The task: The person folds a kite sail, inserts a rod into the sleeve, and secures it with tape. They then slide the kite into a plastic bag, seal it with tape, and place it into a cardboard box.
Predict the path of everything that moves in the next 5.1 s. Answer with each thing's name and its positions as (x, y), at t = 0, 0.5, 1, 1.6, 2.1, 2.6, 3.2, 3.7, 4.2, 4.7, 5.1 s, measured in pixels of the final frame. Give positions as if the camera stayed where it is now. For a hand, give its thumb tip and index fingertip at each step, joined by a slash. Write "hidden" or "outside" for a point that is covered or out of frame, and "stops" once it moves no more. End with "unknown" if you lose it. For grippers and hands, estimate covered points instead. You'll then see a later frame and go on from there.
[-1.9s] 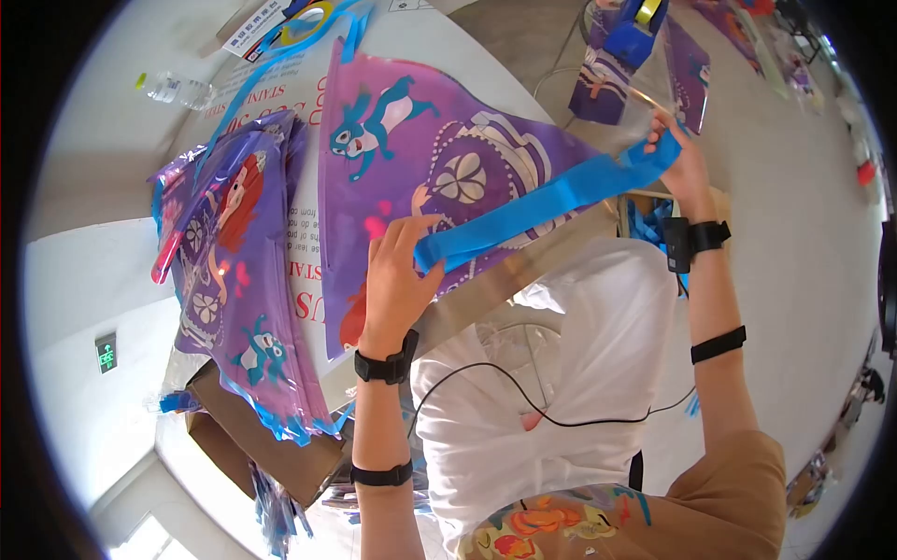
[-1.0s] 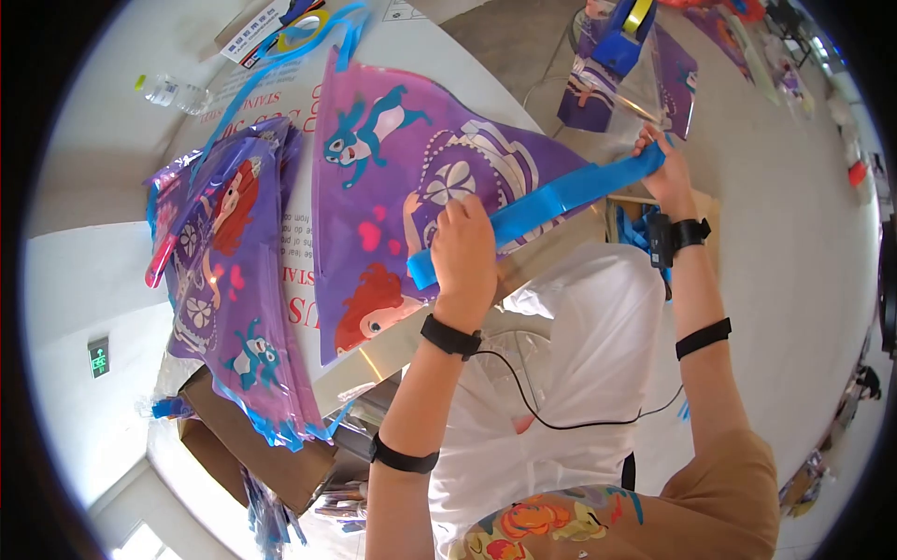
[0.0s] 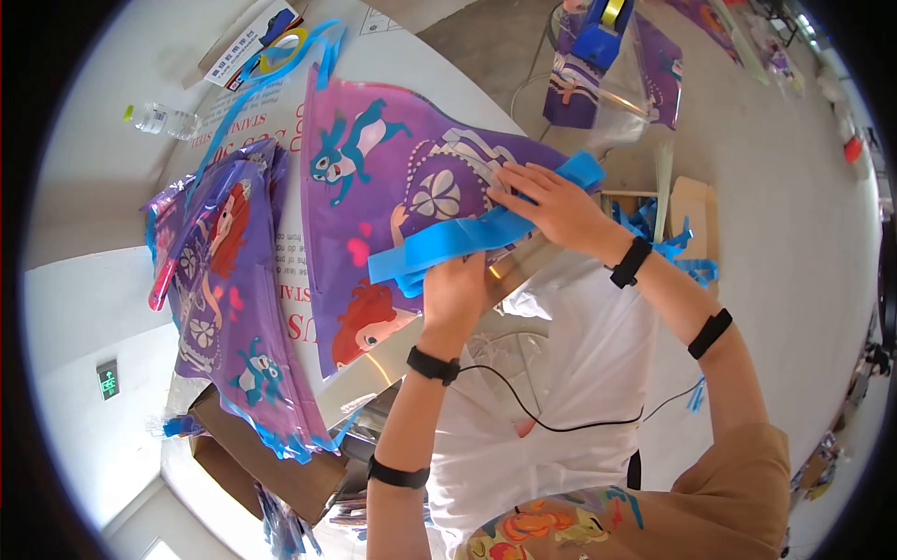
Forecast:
purple princess kite with blue tails: (423, 204) (418, 207) (418, 205) (419, 204) (429, 216) (426, 216) (429, 213) (432, 204) (438, 202) stops
left hand: (474, 265)/(481, 234) (453, 290)/(458, 261) (462, 288)/(459, 249) (441, 290)/(439, 261) (423, 284)/(417, 269) (418, 263)/(399, 268) (430, 276)/(428, 251) (427, 301)/(418, 265) (427, 299)/(417, 265) unknown
right hand: (528, 208)/(491, 192) (549, 197)/(504, 176) (551, 227)/(528, 179) (549, 216)/(538, 205) (565, 220)/(546, 205) (548, 201)/(558, 192) (490, 274)/(479, 235) (535, 181)/(540, 146) (676, 196)/(682, 191) (630, 321)/(631, 321) (644, 313)/(644, 314)

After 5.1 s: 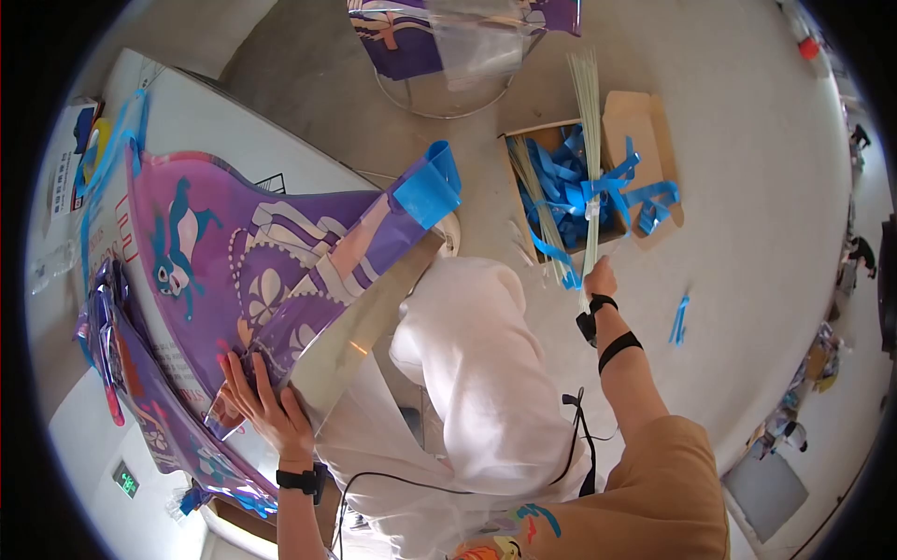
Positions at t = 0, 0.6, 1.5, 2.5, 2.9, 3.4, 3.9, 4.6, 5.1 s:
purple princess kite with blue tails: (251, 273) (254, 274) (214, 325) (216, 328) (215, 330) (212, 357) (218, 352) (221, 373) (217, 362)
thin white kite rod: (587, 266) (585, 334) (272, 333) (269, 364) (256, 367) (257, 391) (262, 394) (322, 425) (287, 410)
right hand: (594, 268)/(594, 268) (607, 411)/(609, 411) (450, 193)/(405, 189) (260, 371)/(253, 379) (258, 369)/(248, 373) (263, 393)/(252, 396) (272, 401)/(259, 406) (321, 437)/(306, 439) (285, 417)/(273, 421)

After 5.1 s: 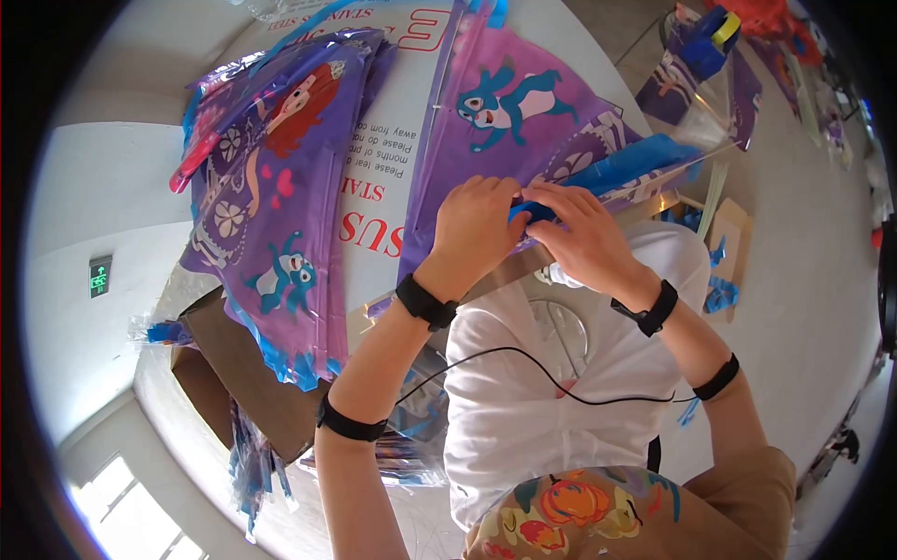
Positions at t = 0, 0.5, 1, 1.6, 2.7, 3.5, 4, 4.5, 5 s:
purple princess kite with blue tails: (526, 161) (516, 164) (515, 176) (506, 181) (514, 174) (522, 166) (538, 155) stops
thin white kite rod: (575, 227) (553, 218) (548, 233) (545, 263) (514, 227) (533, 214) (565, 198) (573, 201) (560, 211)
left hand: (516, 217)/(515, 199) (463, 208)/(459, 205) (414, 247)/(395, 236) (395, 323)/(399, 312) (398, 292)/(395, 289) (476, 272)/(478, 254) (491, 257)/(492, 232) (492, 259)/(494, 235) (489, 257)/(492, 244)
right hand: (549, 237)/(544, 231) (541, 232)/(531, 227) (544, 251)/(532, 244) (548, 265)/(537, 256) (534, 224)/(531, 212) (535, 219)/(538, 210) (546, 216)/(539, 207) (550, 222)/(547, 208) (572, 200)/(572, 191)

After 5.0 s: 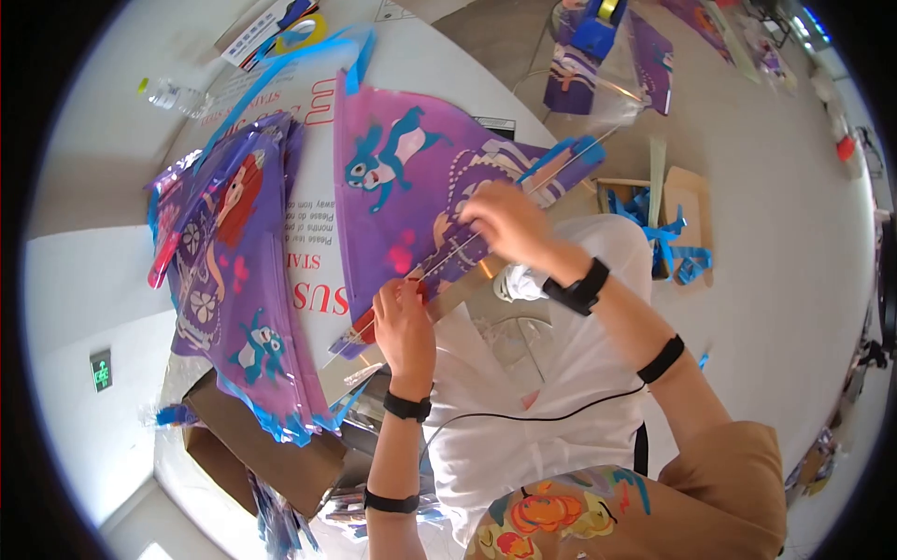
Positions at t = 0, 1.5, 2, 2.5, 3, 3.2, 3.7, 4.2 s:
purple princess kite with blue tails: (435, 193) (446, 186) (446, 183) (447, 184) (444, 183) (439, 188) (435, 199) (421, 207)
thin white kite rod: (467, 239) (485, 217) (483, 222) (480, 226) (476, 227) (466, 231) (463, 236) (449, 248)
small piece of clear tape: hidden hidden hidden (603, 23) (596, 39) (583, 51) (452, 236) (435, 254)
left hand: (415, 298)/(413, 286) (409, 277)/(408, 275) stops
right hand: (476, 226)/(471, 219) (536, 127)/(542, 119) (609, 14)/(604, 19) (594, 44)/(600, 22) (592, 54)/(593, 39) (580, 42)/(579, 49) (440, 252)/(456, 230) (438, 251)/(453, 244)

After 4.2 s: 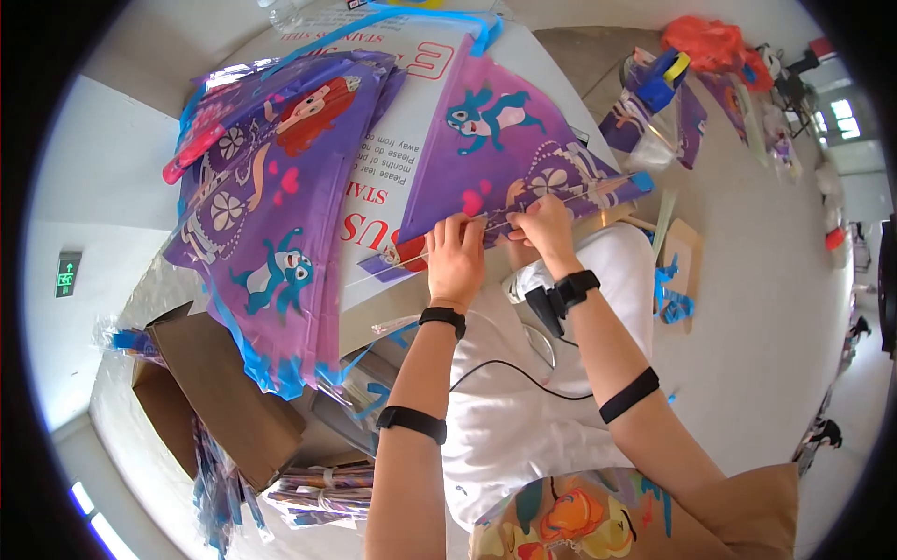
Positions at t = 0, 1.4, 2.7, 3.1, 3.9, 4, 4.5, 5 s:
purple princess kite with blue tails: (512, 174) (497, 172) (522, 189) (547, 187) (547, 178) (545, 179) (544, 183) (530, 191)
thin white kite rod: (526, 216) (497, 195) (542, 197) (587, 189) (594, 184) (592, 184) (587, 186) hidden
left hand: (478, 233)/(479, 229) (478, 233)/(479, 223) (468, 229)/(471, 210) (532, 203)/(534, 171) (538, 209)/(545, 178) stops
right hand: (512, 217)/(526, 215) (441, 124)/(433, 124) (560, 202)/(544, 186) (560, 198)/(551, 186) (625, 142)/(606, 172) (623, 139)/(605, 174) (623, 152)/(608, 168) (663, 131)/(648, 127)

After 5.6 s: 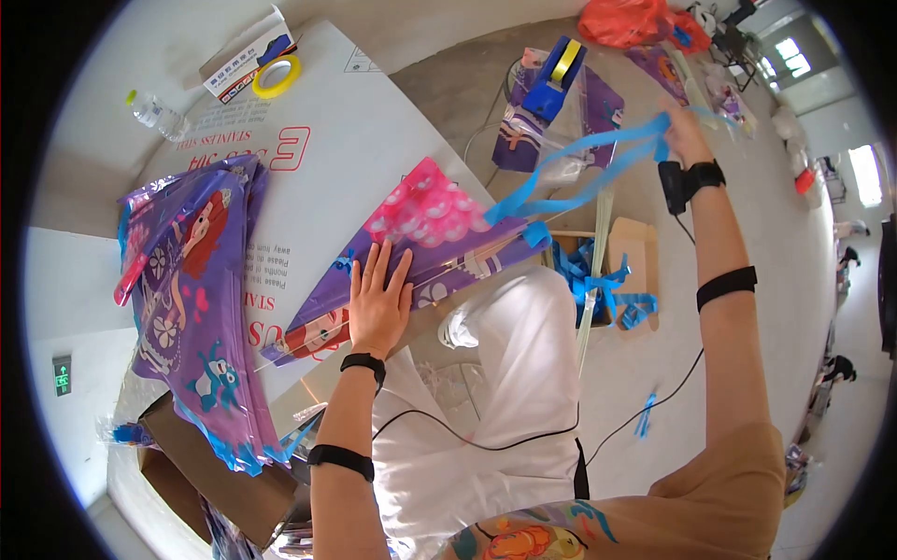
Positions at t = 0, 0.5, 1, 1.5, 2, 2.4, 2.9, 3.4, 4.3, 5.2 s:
purple princess kite with blue tails: (409, 253) (405, 255) (423, 250) (433, 237) (434, 239) (408, 264) (405, 262) (403, 268) (395, 267) (394, 266)
thin white kite rod: hidden (437, 274) (467, 256) (458, 250) (444, 260) (408, 294) (393, 299) stops
right hand: (660, 92)/(659, 101) (598, 237)/(606, 234) (530, 245)/(515, 241) (548, 182)/(517, 169) (654, 78)/(638, 80) (283, 273)/(293, 274) (309, 248)/(311, 246) (464, 207)/(469, 202) (407, 270)/(397, 240) (413, 278)/(406, 246)

